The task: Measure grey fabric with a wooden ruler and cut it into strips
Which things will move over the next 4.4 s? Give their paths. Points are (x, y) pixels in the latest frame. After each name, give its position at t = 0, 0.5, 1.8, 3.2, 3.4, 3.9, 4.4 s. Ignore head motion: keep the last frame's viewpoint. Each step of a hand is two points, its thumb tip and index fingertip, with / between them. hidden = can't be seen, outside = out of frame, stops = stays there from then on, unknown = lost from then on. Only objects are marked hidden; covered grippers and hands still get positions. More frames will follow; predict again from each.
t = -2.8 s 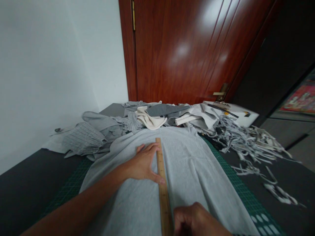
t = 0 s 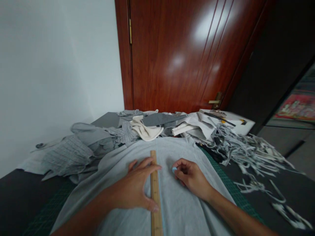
wooden ruler: (156, 194) (152, 191) (121, 138) (104, 140) stops
large light grey fabric piece: (166, 187) (166, 187) (166, 187) (166, 187) (166, 187) (166, 187) (161, 225)
small blue tailor's chalk: (174, 169) (188, 156) hidden hidden hidden hidden hidden
black tailor's scissors: hidden (212, 152) (212, 152) (208, 145) (214, 145) (233, 151) (212, 207)
left hand: (158, 212)/(160, 170) (152, 190)/(156, 183) (133, 135)/(143, 129) (129, 176)/(132, 172) (133, 209)/(141, 194) (139, 217)/(138, 211) outside
right hand: (172, 171)/(173, 170) (189, 159)/(188, 158) (232, 161)/(227, 161) (210, 150)/(208, 145) (216, 150)/(214, 144) (225, 161)/(238, 162) (196, 201)/(199, 202)

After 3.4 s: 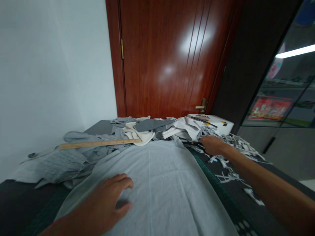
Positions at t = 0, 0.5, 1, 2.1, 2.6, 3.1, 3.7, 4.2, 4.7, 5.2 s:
large light grey fabric piece: (152, 184) (152, 184) (148, 195) hidden (140, 178) (138, 173) (146, 170) (150, 165) (149, 144) (138, 148)
black tailor's scissors: (198, 145) (210, 147) (187, 189) (164, 204) (167, 207) (164, 180) (193, 174) (196, 157) (187, 141) (145, 162)
left hand: (126, 205)/(134, 192) (131, 210)/(130, 206) outside unknown
right hand: (201, 150)/(200, 145) (206, 157)/(216, 157) (176, 187)/(182, 192) outside/(168, 217) outside/(166, 217) (160, 213)/(168, 192) (186, 196)/(190, 179) (188, 173)/(194, 161) (178, 145)/(183, 146) (145, 172)/(146, 184)

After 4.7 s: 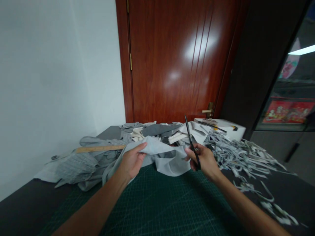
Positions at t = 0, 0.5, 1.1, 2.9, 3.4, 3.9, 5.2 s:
large light grey fabric piece: (155, 148) (144, 152) (148, 154) hidden (151, 151) (147, 152) (141, 151)
black tailor's scissors: (192, 146) (151, 167) (188, 143) (149, 178) (150, 176) (152, 176) (153, 176)
thin grey fabric strip: hidden (150, 199) (179, 160) (165, 171) stops
left hand: (147, 144)/(146, 137) (135, 142)/(135, 136) (135, 145)/(134, 137) unknown
right hand: (184, 149)/(189, 151) (151, 176)/(152, 188) (181, 151)/(180, 151) (154, 202)/(148, 192) (149, 206)/(144, 189) (150, 204)/(145, 189) (149, 200)/(147, 192)

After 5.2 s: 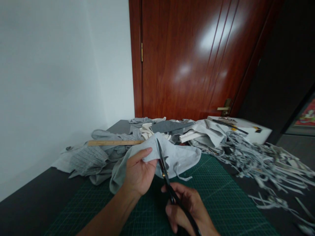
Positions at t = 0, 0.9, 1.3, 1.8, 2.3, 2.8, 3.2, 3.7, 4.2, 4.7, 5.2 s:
large light grey fabric piece: (154, 149) (159, 132) (161, 132) stops
black tailor's scissors: (165, 177) (168, 154) (169, 157) (171, 156) (171, 156) (172, 155) stops
left hand: (153, 148)/(150, 134) (155, 129)/(153, 116) (158, 129)/(157, 117) (159, 131)/(160, 117) (162, 133)/(164, 119) (163, 136)/(166, 121) (164, 135)/(167, 120) (163, 136)/(167, 120) (163, 135)/(165, 119) stops
right hand: (162, 206)/(158, 194) (162, 173)/(164, 167) (162, 180)/(163, 166) (165, 179)/(166, 168) (166, 178)/(166, 168) (169, 175)/(166, 166) (168, 178)/(166, 168) (170, 176)/(166, 170) (168, 177)/(166, 170) stops

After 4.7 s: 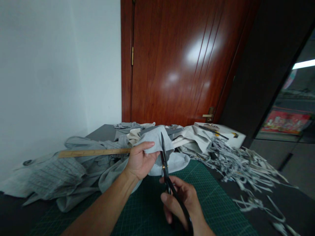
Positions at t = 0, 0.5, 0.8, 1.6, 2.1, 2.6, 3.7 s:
left hand: (155, 143)/(156, 128) (155, 144)/(156, 127) (155, 144)/(156, 127) (158, 148)/(160, 131) (160, 151)/(164, 135) (160, 149)/(161, 137) (155, 159)/(159, 133)

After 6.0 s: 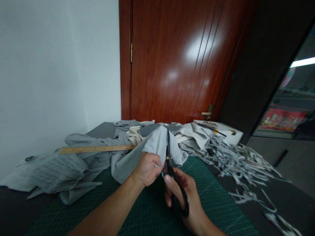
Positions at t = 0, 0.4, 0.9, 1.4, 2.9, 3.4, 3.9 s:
large light grey fabric piece: hidden (151, 146) (151, 143) (150, 141) (148, 144) (146, 144) (145, 143)
black tailor's scissors: (168, 161) (168, 161) (166, 164) (161, 167) stops
right hand: (164, 177)/(161, 177) (164, 177)/(162, 175) (159, 180)/(158, 178) (154, 187)/(156, 183) (158, 186)/(157, 182) stops

